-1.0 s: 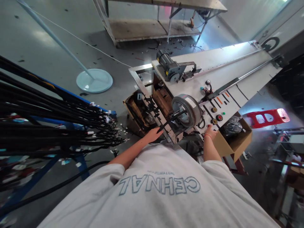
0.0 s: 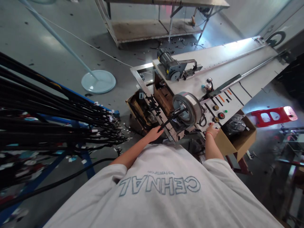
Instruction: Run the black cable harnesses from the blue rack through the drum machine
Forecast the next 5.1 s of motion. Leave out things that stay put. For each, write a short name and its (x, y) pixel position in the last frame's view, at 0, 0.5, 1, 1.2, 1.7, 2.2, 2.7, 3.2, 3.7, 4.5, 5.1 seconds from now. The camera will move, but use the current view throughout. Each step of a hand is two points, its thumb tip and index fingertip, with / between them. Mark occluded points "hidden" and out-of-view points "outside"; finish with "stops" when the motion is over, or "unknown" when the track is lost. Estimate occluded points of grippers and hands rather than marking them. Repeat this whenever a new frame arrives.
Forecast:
black cable harness: (164, 125) (164, 125) (163, 124) (163, 125) (164, 126) (164, 125) (162, 126) (161, 125) (164, 123) (157, 129) (161, 123)
left hand: (163, 130)/(163, 132) (162, 131)/(162, 132) (162, 129)/(161, 133) (163, 130)/(160, 134) (164, 131)/(160, 135) (163, 131)/(158, 135) (162, 130)/(158, 134) (160, 128)/(158, 132) (166, 124)/(164, 128) (155, 134)/(152, 136) (156, 125)/(154, 131)

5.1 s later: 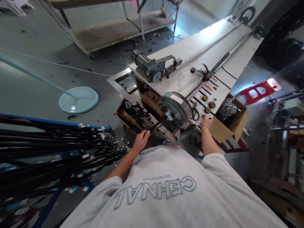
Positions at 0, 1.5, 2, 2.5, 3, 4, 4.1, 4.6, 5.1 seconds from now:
black cable harness: (154, 127) (171, 116) (160, 106) (161, 104) (162, 117) (167, 119) (166, 121) (159, 132) (164, 128)
black-handled scissors: (195, 112) (195, 112) (195, 114) (179, 130) (201, 130) (195, 115) stops
left hand: (150, 131)/(149, 137) (174, 118)/(170, 118) (164, 107)/(161, 107) (165, 108)/(162, 104) (164, 111)/(166, 120) (166, 121)/(170, 118) (167, 123)/(169, 120) (158, 130)/(156, 141) (165, 130)/(164, 136)
right hand: (205, 114)/(209, 119) (190, 108)/(189, 109) (194, 120)/(197, 118) (178, 118)/(172, 132) (197, 122)/(197, 133) (207, 104)/(212, 102) stops

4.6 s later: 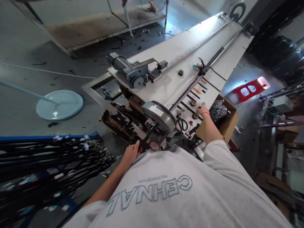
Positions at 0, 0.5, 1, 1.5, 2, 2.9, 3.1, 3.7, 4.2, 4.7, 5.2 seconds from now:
black cable harness: (143, 143) (149, 139) (145, 126) (147, 125) (147, 127) (140, 141) (140, 141) (139, 140) (139, 139) (143, 142) (142, 141)
left hand: (141, 141)/(140, 153) (149, 141)/(149, 147) (141, 128)/(143, 133) (143, 130)/(146, 135) (149, 132)/(149, 137) (140, 145)/(141, 149) (140, 145)/(140, 150) (139, 142)/(141, 145) (140, 143)/(141, 146) (144, 146)/(145, 147) (143, 145)/(144, 147)

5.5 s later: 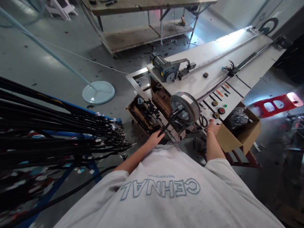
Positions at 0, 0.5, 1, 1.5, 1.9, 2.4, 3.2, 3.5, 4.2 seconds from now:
black cable harness: (164, 129) (163, 129) (163, 129) (164, 130) (167, 124) (161, 129) (159, 133) (159, 133) (162, 131)
left hand: (164, 134)/(164, 136) (163, 133)/(163, 136) (163, 132)/(163, 135) (163, 133)/(163, 134) (168, 127)/(168, 126) (159, 133)/(159, 134) (158, 138)/(155, 144) (158, 138)/(156, 143) (162, 135)/(160, 139)

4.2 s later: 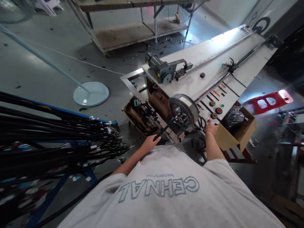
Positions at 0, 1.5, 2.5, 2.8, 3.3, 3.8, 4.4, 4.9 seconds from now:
black cable harness: (161, 133) (161, 131) (164, 129) (166, 124) (157, 132) (160, 128) (163, 126) (163, 129)
left hand: (161, 137)/(159, 141) (162, 137)/(160, 141) (164, 131)/(163, 134) (167, 127)/(166, 130) (153, 137)/(152, 140) (160, 131)/(159, 134) (164, 129)/(163, 132) (163, 134)/(161, 137)

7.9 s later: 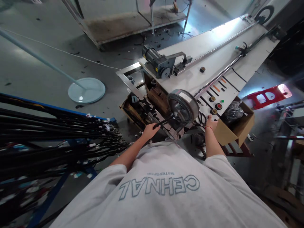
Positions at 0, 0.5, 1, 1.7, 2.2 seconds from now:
left hand: (160, 126)/(159, 129) (163, 126)/(163, 128) (156, 132)/(155, 134) (159, 130)/(157, 134) (159, 130)/(159, 134)

